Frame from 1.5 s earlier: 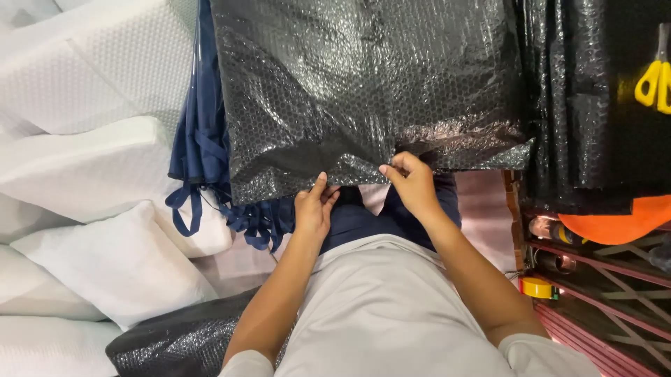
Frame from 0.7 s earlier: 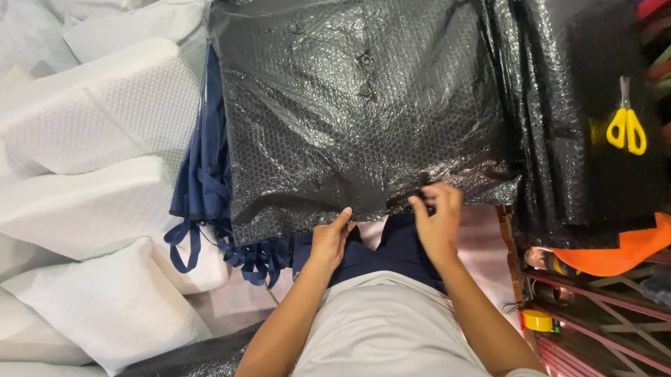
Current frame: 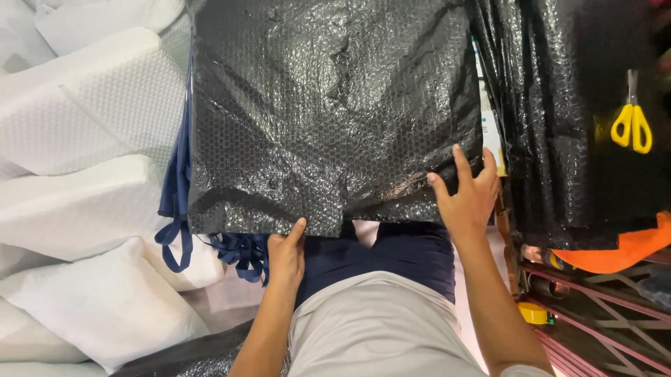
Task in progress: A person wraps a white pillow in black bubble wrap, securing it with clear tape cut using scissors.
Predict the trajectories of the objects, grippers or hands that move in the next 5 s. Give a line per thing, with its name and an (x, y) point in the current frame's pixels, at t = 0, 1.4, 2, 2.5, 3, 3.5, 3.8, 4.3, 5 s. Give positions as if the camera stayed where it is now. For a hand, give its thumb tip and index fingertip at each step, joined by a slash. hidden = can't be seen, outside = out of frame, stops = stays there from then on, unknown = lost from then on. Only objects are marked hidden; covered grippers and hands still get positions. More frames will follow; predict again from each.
black bubble-wrapped pillow: (335, 94) (349, 84) (341, 89) stops
left hand: (304, 229)/(295, 220) (257, 157)/(207, 127) (283, 177)/(256, 138) (316, 202)/(313, 171) (279, 193)/(242, 159) (275, 187)/(244, 155) (276, 190)/(238, 160) (284, 182)/(243, 146) (315, 151)/(307, 128)
right hand: (426, 176)/(454, 147) (446, 101)/(486, 53) (377, 138)/(390, 95) (367, 138)/(368, 103) (367, 139)/(361, 103) (368, 124)/(363, 96) (330, 158)/(345, 105) (356, 136)/(357, 104) (374, 129)/(371, 96)

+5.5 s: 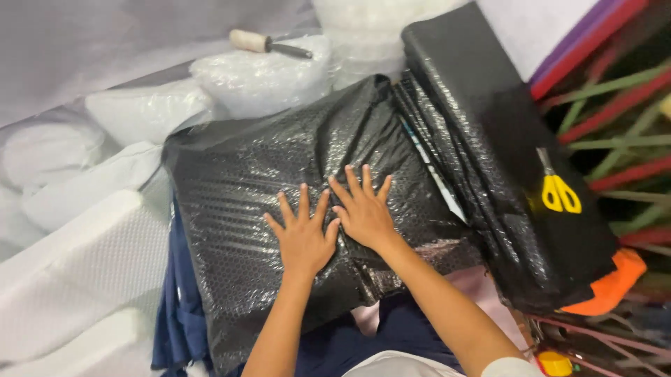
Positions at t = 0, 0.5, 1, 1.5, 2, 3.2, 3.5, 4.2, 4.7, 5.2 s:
yellow-handled scissors: (555, 183) (573, 174) (555, 169) (598, 175) (581, 192) (536, 173) (534, 167) (540, 159) (545, 163) (554, 175)
small piece of clear tape: hidden hidden hidden hidden hidden hidden hidden hidden (493, 156) (407, 198)
left hand: (338, 222)/(326, 195) (347, 210)/(348, 190) (547, 162)/(547, 146) (602, 110)/(584, 112) (560, 128)/(555, 124) (510, 129)/(498, 117) (507, 129)/(497, 116) (510, 129)/(500, 113) (487, 149)/(484, 136) (403, 201)/(402, 187)
right hand: (337, 210)/(331, 181) (554, 185)/(570, 175) (552, 191)/(571, 188) (589, 194)/(613, 192) (573, 212)/(585, 212) (534, 194)/(538, 192) (532, 187)/(535, 185) (542, 177)/(543, 181) (529, 187)/(544, 189) (556, 195)/(576, 187)

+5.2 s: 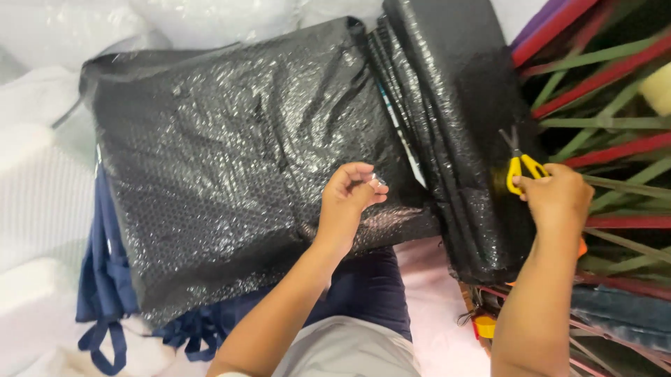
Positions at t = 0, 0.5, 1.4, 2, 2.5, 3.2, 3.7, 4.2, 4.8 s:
small piece of clear tape: (376, 182) (326, 252) hidden hidden hidden hidden hidden hidden hidden
left hand: (372, 186)/(372, 169) (330, 258)/(323, 228) (254, 271)/(242, 253) (287, 259)/(279, 231) (285, 260)/(285, 238) (296, 246)/(289, 220) (297, 247)/(290, 217) stops
right hand: (521, 183)/(541, 176) (327, 268)/(321, 251) (334, 264)/(346, 258) (308, 241)/(317, 229) (310, 242)/(315, 228) (308, 244)/(313, 227) (309, 235)/(311, 222) (310, 236)/(314, 218) (311, 235)/(317, 220)

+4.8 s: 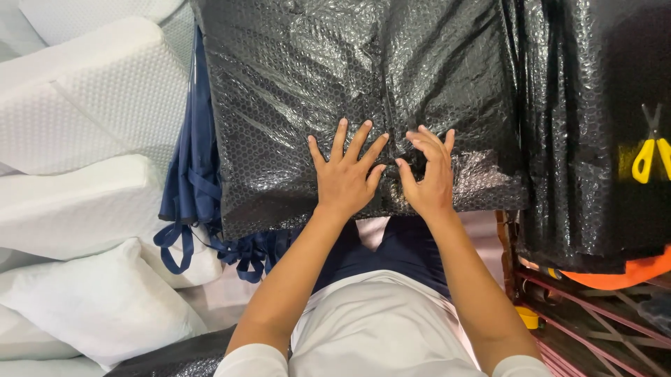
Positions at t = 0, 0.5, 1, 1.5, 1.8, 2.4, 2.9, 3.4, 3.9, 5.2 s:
small piece of clear tape: hidden hidden hidden hidden (407, 161) (393, 158) (402, 163) (397, 171) hidden hidden
left hand: (382, 162)/(387, 134) (388, 164)/(381, 131) (389, 163)/(389, 133) (389, 165)/(389, 133) (389, 165)/(389, 133) (390, 165)/(390, 133) (401, 175)/(387, 139) (395, 170)/(395, 169) (389, 163)/(378, 128) (392, 158)/(393, 137)
right hand: (397, 157)/(413, 140) (393, 153)/(403, 130) (392, 155)/(406, 132) (402, 155)/(416, 146) (410, 157)/(417, 156) (393, 155)/(403, 156) (401, 160)/(410, 161) (398, 170)/(406, 171) (408, 156)/(423, 152) (398, 152)/(413, 142)

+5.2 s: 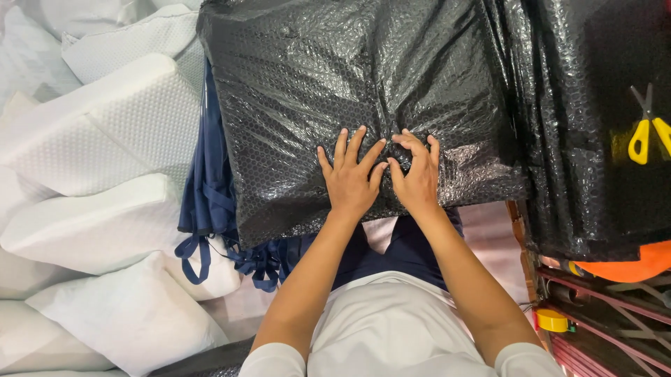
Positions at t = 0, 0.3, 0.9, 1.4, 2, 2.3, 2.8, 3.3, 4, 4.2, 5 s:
yellow-handled scissors: (649, 126) (649, 126) (649, 126) (649, 126) (649, 126) (649, 126) (649, 126) (649, 126) (649, 126) (649, 126) (664, 136)
small piece of clear tape: hidden hidden (390, 160) (389, 157) (391, 153) (392, 152) (393, 149) (389, 146) hidden hidden hidden
left hand: (384, 162)/(383, 142) (385, 164)/(383, 143) (385, 165)/(381, 145) (385, 164)/(383, 142) (384, 164)/(385, 141) (386, 163)/(385, 138) (386, 163)/(383, 139) (377, 153)/(371, 130) (356, 140)/(353, 126) (385, 144)/(389, 124) outside
right hand: (389, 156)/(401, 145) (388, 162)/(402, 154) (391, 162)/(398, 161) (391, 158)/(399, 159) (391, 154)/(405, 156) (391, 155)/(407, 156) (398, 149)/(416, 145) (391, 147)/(405, 145) (434, 145)/(442, 138) (612, 158)/(631, 151) (653, 146)/outside

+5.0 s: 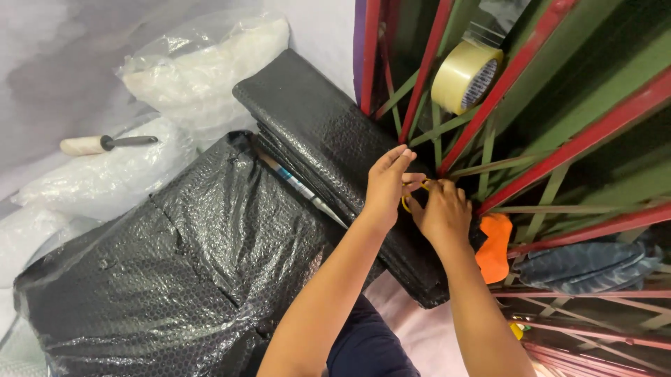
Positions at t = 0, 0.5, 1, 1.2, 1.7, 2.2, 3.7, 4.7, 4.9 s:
yellow-handled scissors: (414, 191) (419, 199) (424, 206) (413, 213) (403, 206) (398, 204) (401, 203) (359, 258) (359, 258)
roll of clear tape: (467, 78) (468, 92) (461, 88) (459, 91) (463, 97) (465, 99) (461, 100) hidden hidden
small piece of clear tape: hidden hidden hidden hidden hidden hidden (318, 263) (253, 376) (245, 375)
left hand: (406, 153)/(403, 150) (421, 146)/(418, 144) (374, 169)/(370, 164) (369, 172)/(366, 168) (367, 175)/(365, 170) (365, 180)/(364, 176) (314, 263)/(311, 256) (252, 371)/(249, 347) (222, 365)/(240, 342)
right hand: (411, 201)/(429, 189) (415, 207)/(426, 195) (427, 223)/(432, 215) (419, 234)/(416, 225) (412, 219)/(411, 216) (409, 216)/(407, 213) (410, 215)/(428, 200) outside outside

